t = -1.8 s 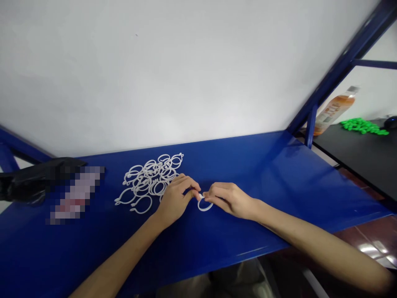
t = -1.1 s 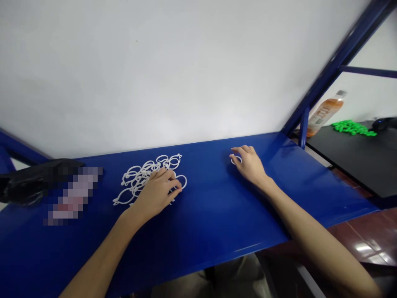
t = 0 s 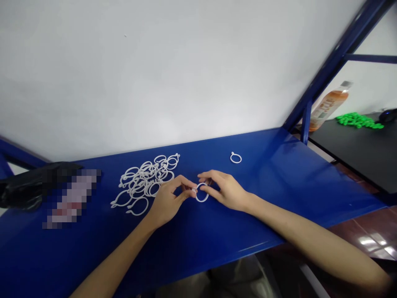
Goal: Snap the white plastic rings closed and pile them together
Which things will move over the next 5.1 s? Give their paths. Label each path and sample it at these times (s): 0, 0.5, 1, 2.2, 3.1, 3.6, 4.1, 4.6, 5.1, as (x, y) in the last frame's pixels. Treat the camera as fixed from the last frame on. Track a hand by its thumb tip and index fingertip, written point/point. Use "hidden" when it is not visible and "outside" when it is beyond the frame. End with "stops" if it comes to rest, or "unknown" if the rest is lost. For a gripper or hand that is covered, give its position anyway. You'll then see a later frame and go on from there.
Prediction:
white plastic ring: (202, 193) (199, 204) (235, 156) (229, 158) stops
white plastic ring: hidden hidden hidden (204, 189) (202, 184) (204, 192) (200, 198) (235, 157) (232, 158)
white plastic ring: hidden hidden hidden (203, 199) (190, 187) (190, 187) (191, 188) (191, 188) (197, 192)
left hand: (196, 188)/(194, 188) (193, 190)/(193, 195) (169, 175)/(166, 177) (195, 189)/(196, 191) (186, 182)/(183, 190) (195, 188)/(198, 182) (190, 185)/(197, 185) (193, 194)/(200, 185) (199, 195)/(200, 191)
right hand: (202, 189)/(198, 180) (201, 201)/(198, 203) (234, 153)/(235, 152) (204, 184)/(202, 183) (205, 183)/(197, 181) (204, 185)/(205, 186) (200, 197)/(201, 199) (235, 151)/(233, 149) (202, 192)/(196, 186)

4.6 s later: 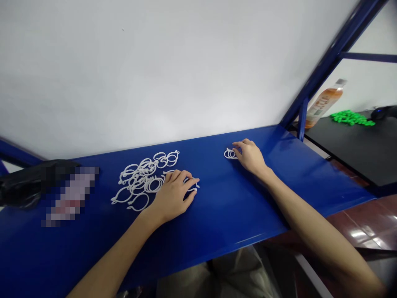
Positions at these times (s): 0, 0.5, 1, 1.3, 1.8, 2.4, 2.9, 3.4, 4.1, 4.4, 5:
white plastic ring: (191, 184) (197, 187) (201, 190) (201, 193) (206, 176) (230, 151) (229, 150) (229, 150) (229, 150) hidden hidden
white plastic ring: hidden hidden hidden hidden hidden (185, 176) (197, 180) (198, 181) (201, 197) (212, 164) (222, 157)
left hand: (193, 190)/(200, 181) (199, 190)/(200, 186) (195, 183)/(193, 187) (194, 183)/(195, 187) (188, 180)/(184, 173) (185, 180)/(185, 182) (195, 189)/(197, 190) (194, 181)/(193, 177) (193, 185)/(196, 192) (180, 171)/(173, 161) (184, 178)/(188, 180)
right hand: (234, 147)/(232, 145) (202, 187)/(196, 181) (203, 187)/(201, 189) (203, 187)/(200, 190) (208, 172)/(203, 172) (232, 143)/(231, 143) (201, 179)/(198, 174) (200, 193)/(199, 191) (202, 194)/(200, 196) (212, 162)/(210, 161) (215, 160)/(212, 155)

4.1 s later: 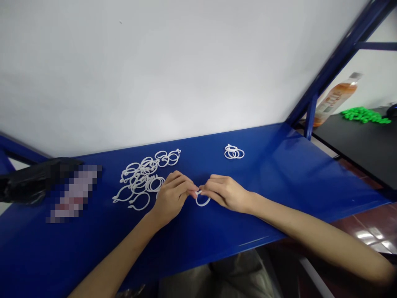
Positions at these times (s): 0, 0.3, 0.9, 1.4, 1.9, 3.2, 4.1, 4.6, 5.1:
white plastic ring: (203, 198) (214, 164) (225, 157) (234, 151) (234, 151) hidden hidden hidden hidden
white plastic ring: hidden hidden (189, 169) (204, 187) (200, 195) (245, 150) (246, 154) stops
white plastic ring: hidden hidden hidden (174, 160) (174, 160) (196, 174) (202, 186) (203, 182) (203, 198)
left hand: (194, 185)/(197, 192) (181, 170)/(175, 160) (185, 178)/(190, 180) (197, 184)/(196, 175) (192, 182)/(197, 184) (191, 182)/(194, 180) (195, 180)/(193, 183) (196, 181)/(192, 185) (193, 183)/(194, 187)
right hand: (203, 195)/(201, 196) (214, 161)/(212, 160) (217, 159)/(215, 154) (205, 179)/(201, 179) (203, 193)/(201, 193) (246, 141)/(245, 142) (200, 192)/(196, 182) (207, 178)/(200, 175) (204, 190)/(199, 196)

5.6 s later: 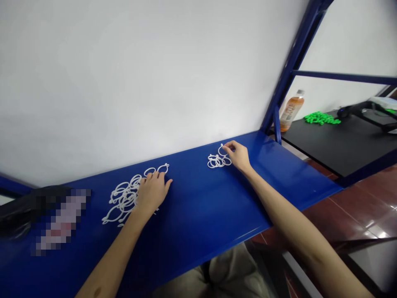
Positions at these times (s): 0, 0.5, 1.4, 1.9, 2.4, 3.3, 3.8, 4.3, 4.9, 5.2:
white plastic ring: (162, 170) (164, 173) (188, 182) (186, 181) (188, 186) (193, 179) (220, 152) (225, 157) hidden hidden
white plastic ring: (150, 172) (150, 172) (150, 172) (150, 172) (150, 172) (149, 172) (171, 178) (170, 177) (176, 178) (182, 180)
left hand: (169, 179)/(163, 175) (168, 178)/(165, 177) (188, 186)/(185, 189) (187, 186)/(187, 172) (191, 190)/(189, 177) (162, 176)/(154, 168) (172, 183)/(175, 178) (169, 183)/(169, 183) (170, 182)/(173, 176) (175, 182)/(176, 180)
right hand: (223, 147)/(224, 148) (219, 153)/(217, 154) (194, 178)/(190, 175) (193, 182)/(191, 178) (193, 183)/(191, 181) (195, 176)/(197, 177) (222, 146)/(221, 145) (225, 150)/(222, 151) (225, 148)/(224, 148) (212, 154)/(210, 151)

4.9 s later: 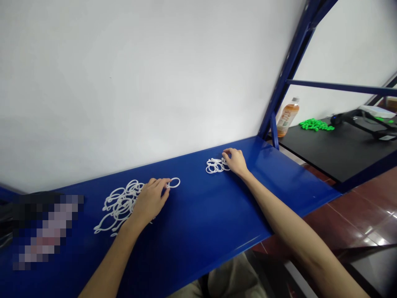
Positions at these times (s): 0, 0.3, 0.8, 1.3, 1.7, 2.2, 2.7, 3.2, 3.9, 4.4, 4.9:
white plastic ring: (174, 183) (181, 185) (191, 191) (190, 199) (192, 191) (215, 157) (216, 158) (221, 156) (223, 159) (225, 160) (227, 160)
white plastic ring: hidden hidden hidden hidden hidden hidden hidden hidden (162, 186) (168, 188) (181, 196)
white plastic ring: hidden hidden hidden hidden hidden hidden hidden hidden (165, 183) (167, 181) (177, 186)
left hand: (168, 187)/(172, 181) (174, 187)/(175, 185) (183, 192)/(186, 191) (180, 191)/(187, 190) (178, 187)/(176, 178) (162, 187)/(164, 183) (157, 184)/(150, 177) (167, 188)/(170, 184) (165, 187)/(165, 181) (167, 185)/(165, 173) (178, 191)/(174, 179)
right hand: (224, 153)/(223, 153) (211, 159)/(209, 156) (192, 188)/(186, 187) (189, 196)/(187, 198) (191, 187)/(188, 188) (217, 154)/(214, 152) (218, 156)/(216, 154) (223, 154)/(222, 154) (224, 158)/(221, 157) (224, 155)/(222, 150) (181, 212)/(185, 191)

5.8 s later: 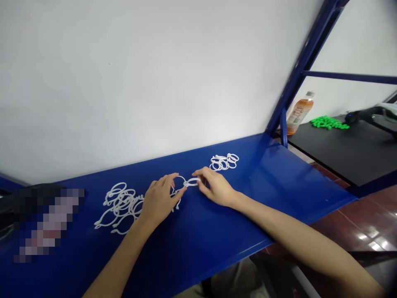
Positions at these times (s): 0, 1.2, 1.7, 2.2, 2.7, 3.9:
white plastic ring: (193, 182) (191, 192) (197, 192) (231, 154) (231, 156) (236, 157)
white plastic ring: (179, 183) hidden hidden (178, 189) (187, 185) (197, 192)
left hand: (183, 186)/(177, 175) (180, 186)/(191, 182) (188, 188)/(188, 178) (180, 193)/(180, 183) (181, 188)/(185, 179) (186, 188)/(189, 180)
right hand: (199, 182)/(193, 175) (194, 188)/(193, 190) (196, 188)/(192, 190) (233, 149)/(230, 150) (229, 147)/(228, 147) (196, 188)/(192, 189)

